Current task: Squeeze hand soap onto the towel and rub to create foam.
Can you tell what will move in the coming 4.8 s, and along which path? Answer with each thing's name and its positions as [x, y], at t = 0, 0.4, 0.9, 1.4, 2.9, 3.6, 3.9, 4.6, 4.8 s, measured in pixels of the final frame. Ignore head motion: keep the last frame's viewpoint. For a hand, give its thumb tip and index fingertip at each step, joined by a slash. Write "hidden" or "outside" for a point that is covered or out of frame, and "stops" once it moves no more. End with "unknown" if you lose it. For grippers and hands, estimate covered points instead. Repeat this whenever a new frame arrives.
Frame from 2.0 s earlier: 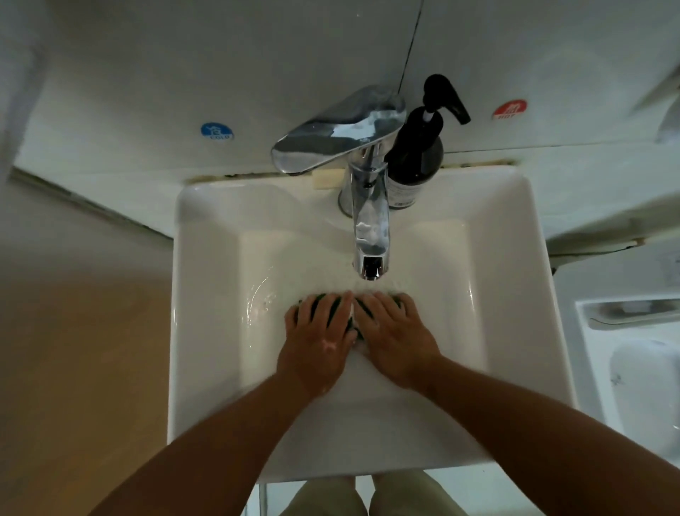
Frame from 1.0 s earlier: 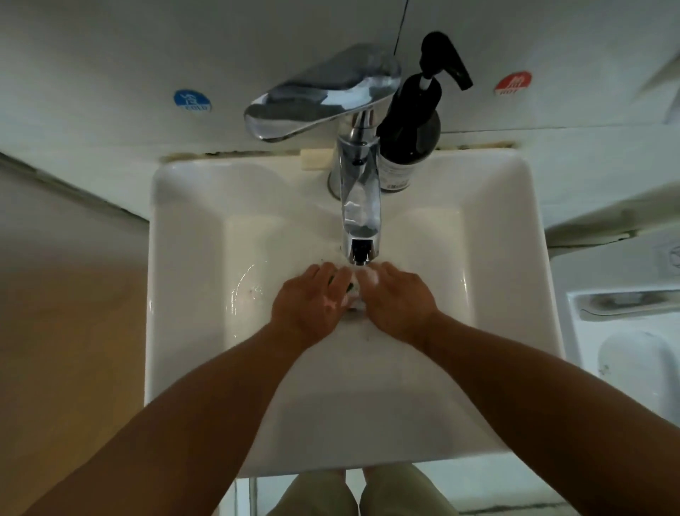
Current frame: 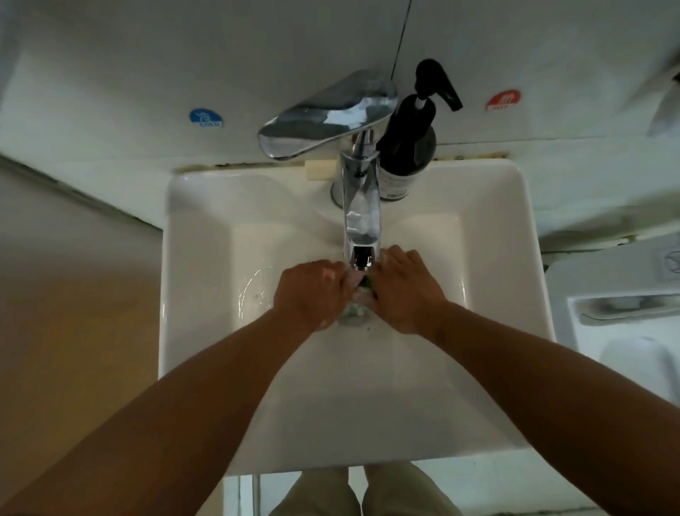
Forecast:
green towel: [361, 286] [351, 288] [355, 302] [353, 283] [347, 278] [351, 294] [353, 284] [354, 293] [352, 279]
left hand: [356, 273]/[341, 270] [351, 305]/[342, 275] [346, 288]/[340, 273] [345, 288]/[332, 271] [341, 294]/[332, 270] [348, 311]/[340, 274] [341, 279]/[330, 272] [338, 301]/[338, 277] [338, 269]/[328, 269]
right hand: [357, 289]/[374, 278] [360, 310]/[363, 278] [370, 302]/[372, 276] [376, 288]/[372, 283] [378, 292]/[370, 277] [363, 314]/[365, 281] [371, 289]/[378, 282] [369, 306]/[368, 286] [371, 297]/[378, 281]

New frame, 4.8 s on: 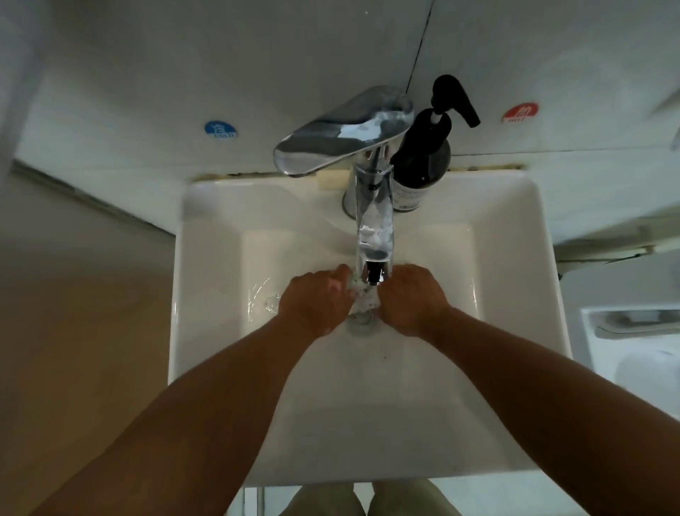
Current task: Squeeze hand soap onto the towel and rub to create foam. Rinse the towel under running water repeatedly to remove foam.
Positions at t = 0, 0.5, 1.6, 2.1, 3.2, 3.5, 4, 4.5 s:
green towel: [362, 290] [357, 311] stops
chrome faucet lever handle: [343, 133] [343, 133] [343, 133] [347, 141] [355, 120] stops
left hand: [348, 279]/[338, 278] [350, 326]/[350, 287] [342, 340]/[328, 271] [335, 344]/[309, 267] [333, 384]/[313, 319] [342, 384]/[325, 321] [418, 341]/[410, 282] [321, 361]/[308, 312]
right hand: [380, 307]/[388, 291] [368, 325]/[371, 296] [321, 412]/[323, 327] [227, 288]/[241, 155] [339, 348]/[341, 327] [326, 346]/[327, 303] [417, 335]/[427, 288] [337, 373]/[334, 332]

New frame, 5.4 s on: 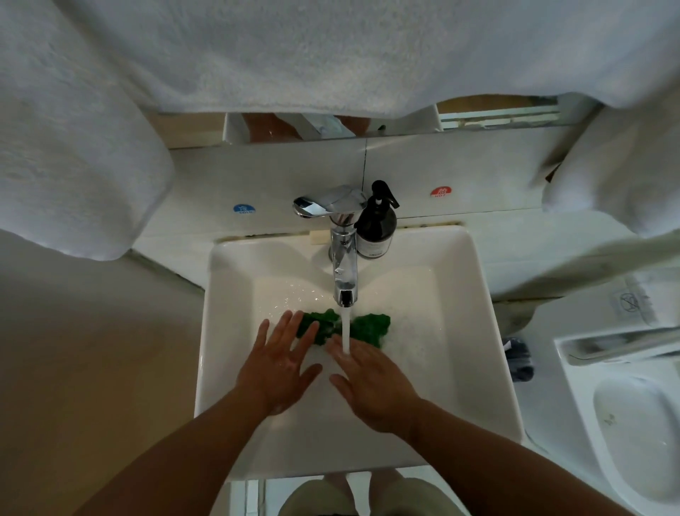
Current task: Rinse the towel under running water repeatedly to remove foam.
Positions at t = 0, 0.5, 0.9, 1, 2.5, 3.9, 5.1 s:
green towel: [342, 328] [347, 340] [342, 343] [346, 351] [372, 367] [349, 340] [342, 371]
left hand: [319, 361]/[310, 325] [314, 358]/[323, 338] [287, 340]/[288, 335] [292, 347]/[295, 339] [334, 368]/[337, 359] [305, 330]/[308, 320] [317, 375]/[322, 364]
right hand: [332, 373]/[331, 341] [373, 345]/[368, 331] [396, 363]/[397, 357] [388, 387]/[393, 376] [415, 347]/[408, 346] [398, 311]/[387, 307] [360, 367]/[365, 366]

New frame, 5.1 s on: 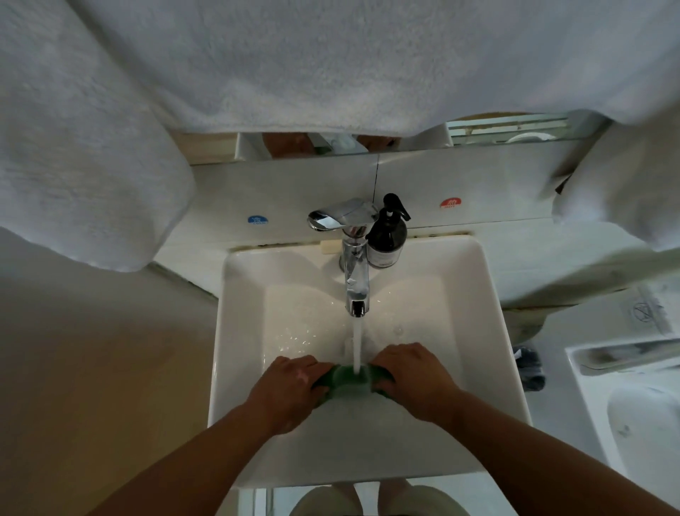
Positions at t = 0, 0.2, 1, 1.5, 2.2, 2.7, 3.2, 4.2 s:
left hand: [328, 383]/[333, 372] [328, 387]/[332, 380] [338, 409]/[332, 356] [335, 411]/[329, 359] [328, 410]/[326, 364] [319, 382]/[327, 363] [337, 403]/[339, 358] [328, 383]/[337, 360]
right hand: [370, 376]/[376, 375] [374, 383]/[371, 376] [365, 405]/[359, 352] [362, 400]/[363, 350] [383, 406]/[378, 362] [385, 375]/[376, 366] [368, 408]/[354, 371] [377, 388]/[376, 372]

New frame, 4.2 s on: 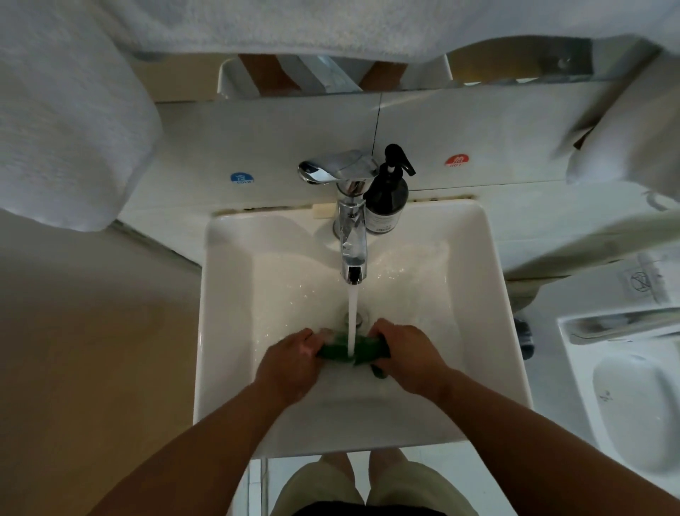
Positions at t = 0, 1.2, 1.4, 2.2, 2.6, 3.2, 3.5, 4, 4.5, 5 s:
green towel: [353, 349] [350, 359] [347, 365] [344, 351] [344, 348] [347, 349] [350, 352] [355, 350] [351, 345] [344, 339]
left hand: [321, 353]/[330, 331] [327, 380]/[340, 334] [314, 384]/[324, 352] [307, 354]/[311, 338] [327, 388]/[340, 342] [323, 379]/[331, 334] [309, 342]/[311, 325] [321, 344]/[330, 329] [314, 345]/[317, 323] [366, 321]/[361, 311]
right hand: [372, 358]/[371, 342] [374, 371]/[360, 335] [360, 378]/[355, 339] [374, 342]/[368, 338] [373, 375]/[350, 342] [375, 376]/[351, 338] [376, 334]/[380, 325] [374, 348]/[366, 334] [376, 359]/[377, 328] [385, 329]/[381, 309]

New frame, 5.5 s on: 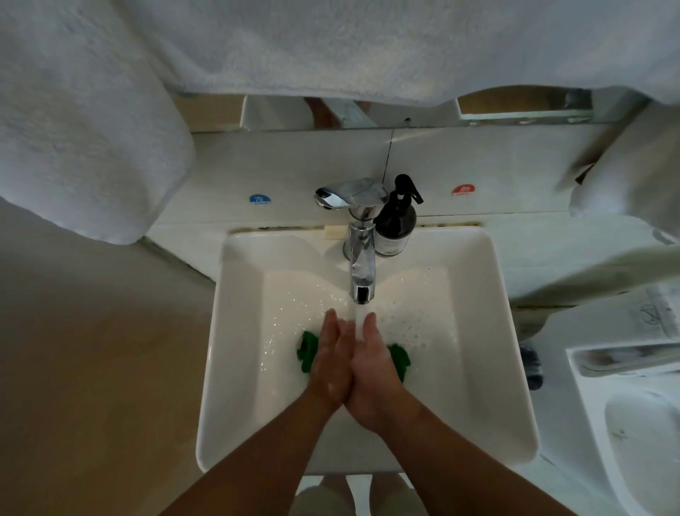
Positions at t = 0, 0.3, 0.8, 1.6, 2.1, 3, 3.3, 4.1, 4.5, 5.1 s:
green towel: [353, 357] [355, 363] [358, 355] [359, 362] [356, 369] [358, 378] [353, 385] [353, 371] [347, 372] [345, 372]
left hand: [354, 318]/[342, 308] [346, 377]/[335, 324] [319, 359]/[323, 346] [312, 342]/[323, 339] [325, 385]/[341, 352] [334, 388]/[330, 356] [343, 390]/[344, 361] [344, 409]/[347, 357] [326, 394]/[329, 361] [325, 395]/[326, 356]
right hand: [352, 397]/[370, 359] [383, 372]/[377, 344] [393, 351]/[387, 344] [389, 347]/[386, 339] [378, 381]/[371, 354] [382, 379]/[380, 359] [365, 390]/[358, 361] [372, 402]/[362, 359] [353, 399]/[354, 380] [359, 392]/[357, 365]

